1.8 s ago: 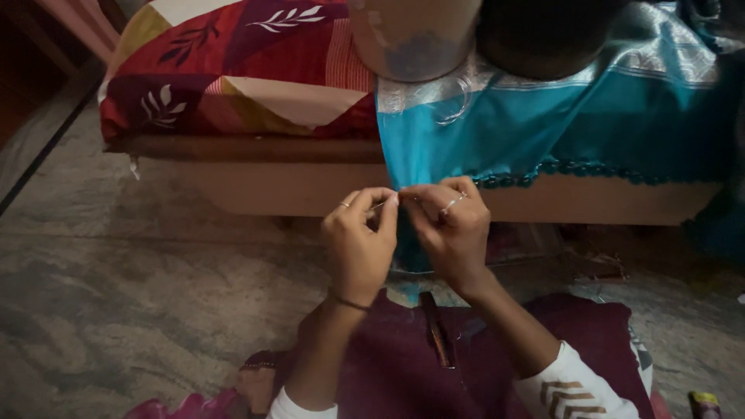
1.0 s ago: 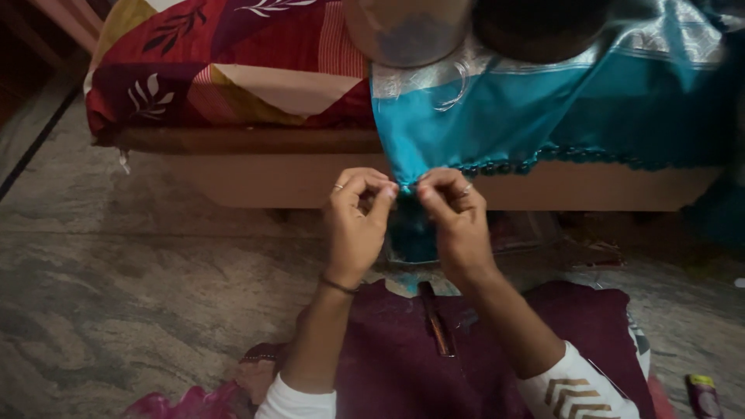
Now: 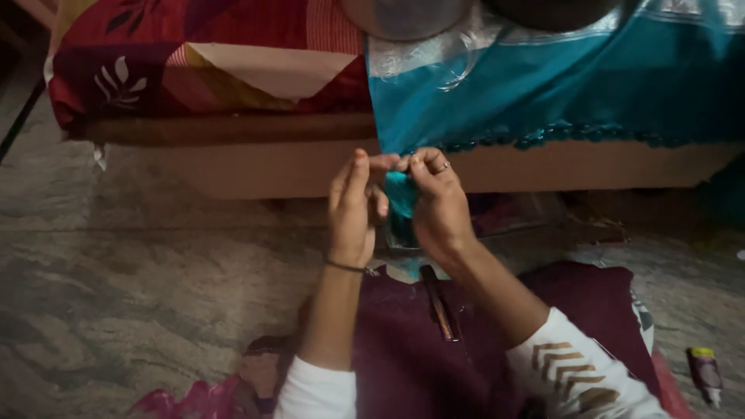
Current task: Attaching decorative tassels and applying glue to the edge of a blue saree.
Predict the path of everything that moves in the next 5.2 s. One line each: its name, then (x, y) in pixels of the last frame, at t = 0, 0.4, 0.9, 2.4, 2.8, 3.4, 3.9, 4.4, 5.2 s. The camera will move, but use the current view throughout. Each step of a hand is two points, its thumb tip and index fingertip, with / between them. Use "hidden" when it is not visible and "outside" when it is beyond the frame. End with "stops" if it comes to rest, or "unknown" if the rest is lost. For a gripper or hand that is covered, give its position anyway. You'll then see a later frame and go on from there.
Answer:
blue saree with silver border: (547, 79) (544, 79) (538, 81) (518, 82) (539, 72) (549, 80) stops
black-handled scissors: hidden outside hidden (453, 259) (478, 252) (538, 222) (515, 202) (500, 198) (501, 199)
thin metal needle: hidden (471, 307) (620, 371) stops
teal tassel thread bunch: (399, 196) (391, 181) (385, 185) hidden (383, 158) (396, 194) (390, 214) (395, 212) (396, 206)
left hand: (364, 157)/(391, 169) (411, 176)/(381, 171) (360, 180)/(361, 180) (348, 176)/(353, 180) (364, 162)/(357, 149) (391, 158)/(397, 161) (386, 187)/(398, 190) (387, 187)/(391, 206) (389, 184)/(401, 187)
right hand: (414, 163)/(415, 163) (483, 346)/(475, 339) outside (484, 289)/(487, 303) (501, 288)/(510, 297) (547, 261)/(556, 259) (538, 256)/(578, 232) (519, 239)/(538, 208) (521, 245)/(536, 210)

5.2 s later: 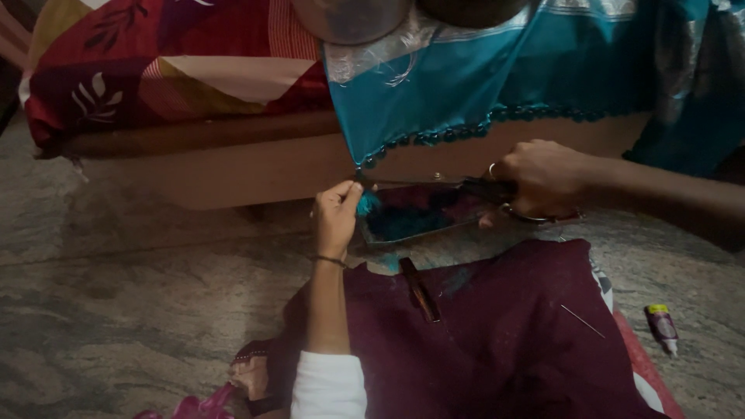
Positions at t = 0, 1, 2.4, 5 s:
blue saree with silver border: (495, 68) (478, 90) (476, 72) (476, 72)
left hand: (360, 183)/(371, 186) (316, 167)/(320, 171) (231, 18)/outside unknown

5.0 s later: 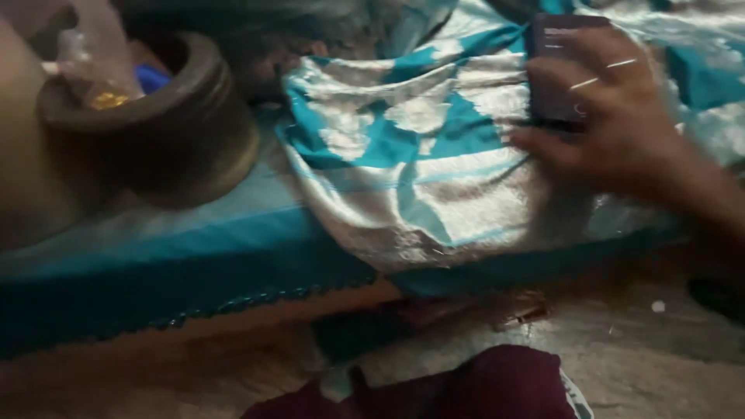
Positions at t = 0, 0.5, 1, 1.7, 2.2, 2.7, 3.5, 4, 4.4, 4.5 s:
blue saree with silver border: (407, 198) (487, 186) (486, 181) outside stops

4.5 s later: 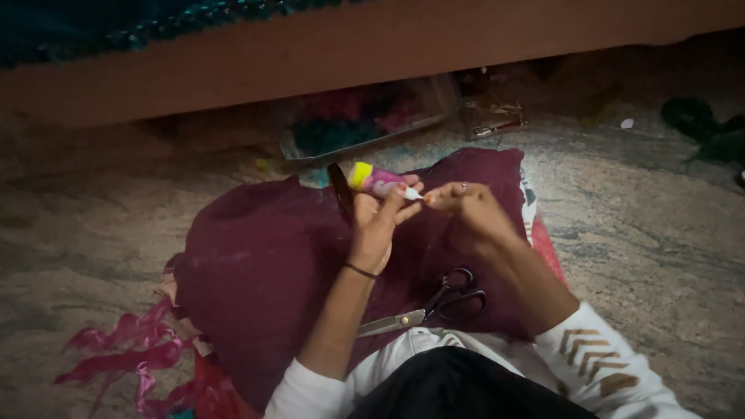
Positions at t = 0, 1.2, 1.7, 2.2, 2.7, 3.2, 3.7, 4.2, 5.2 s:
blue saree with silver border: (128, 20) (128, 20) (128, 20) (128, 20) (128, 20) (128, 20) outside outside outside
pink glue bottle with yellow end: (381, 183) (389, 187) (376, 191) (379, 195) (315, 212) (281, 105) (175, 54) (160, 64) (160, 61)
thin metal needle: (427, 199) (448, 197) hidden hidden hidden hidden hidden hidden hidden
left hand: (395, 185)/(402, 178) (414, 198)/(411, 183) (411, 198)/(405, 192) (380, 203)/(390, 193) (327, 222)/(313, 207) (113, 170)/(113, 196) (70, 124)/(64, 113) (58, 135)/(54, 131) (50, 133)/(51, 136)
right hand: (431, 202)/(428, 199) (454, 203)/(451, 202) (539, 203)/(539, 199) (527, 206)/(529, 195) (331, 190)/(325, 188) (226, 115)/(221, 96) (41, 67)/(39, 46) (21, 76)/(29, 78) (31, 66)/(37, 70)

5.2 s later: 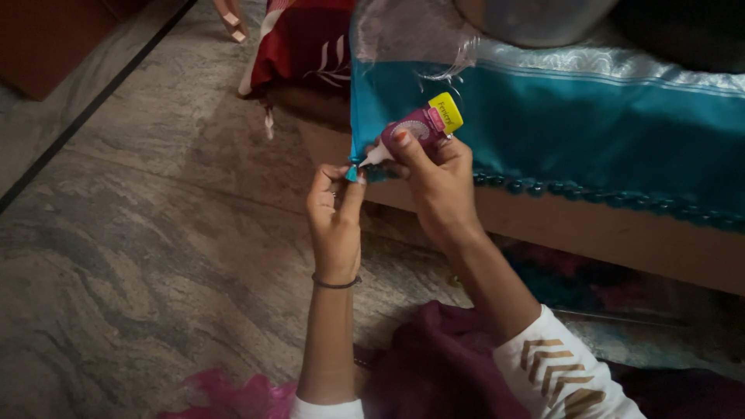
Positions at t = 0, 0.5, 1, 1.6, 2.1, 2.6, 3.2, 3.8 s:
pink glue bottle with yellow end: (414, 129) (427, 129) (413, 137) (425, 137) (421, 144) (473, 134) (440, 144) (437, 147)
left hand: (359, 174)/(358, 177) (349, 172)/(349, 167) (363, 179)/(331, 146) (367, 183)/(324, 142) (364, 180)/(323, 140) (364, 182)/(359, 168) (379, 181)/(381, 164) (366, 180)/(378, 171)
right hand: (400, 133)/(388, 132) (408, 136)/(398, 134) (398, 145)/(389, 139) (400, 146)/(394, 139) (397, 156)/(394, 147) (452, 137)/(446, 130) (416, 154)/(413, 146) (411, 156)/(410, 145)

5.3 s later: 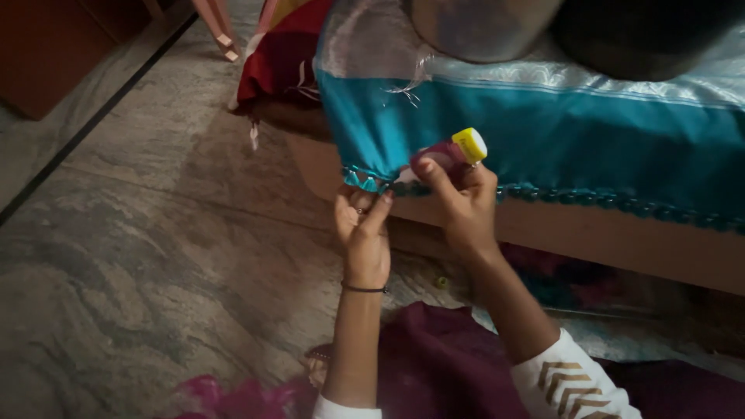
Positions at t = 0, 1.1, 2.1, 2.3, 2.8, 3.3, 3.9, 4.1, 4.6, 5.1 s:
pink glue bottle with yellow end: (445, 156) (465, 161) (479, 165) (467, 172) (468, 178) (458, 180) (479, 181) (475, 184) (507, 181) (486, 177)
left hand: (387, 196)/(367, 176) (400, 194)/(383, 173) (407, 200)/(404, 178) (414, 200)/(408, 179) (413, 202)/(408, 179) (411, 200)/(407, 180) (412, 198)/(406, 181) (411, 199)/(405, 182) (399, 194)/(423, 177) (395, 200)/(425, 176)
right hand: (428, 162)/(423, 157) (444, 166)/(443, 157) (458, 170)/(455, 161) (447, 176)/(446, 165) (442, 183)/(441, 174) (434, 182)/(433, 174) (454, 183)/(455, 174) (451, 185)/(452, 177) (484, 177)/(485, 172) (465, 178)/(467, 170)

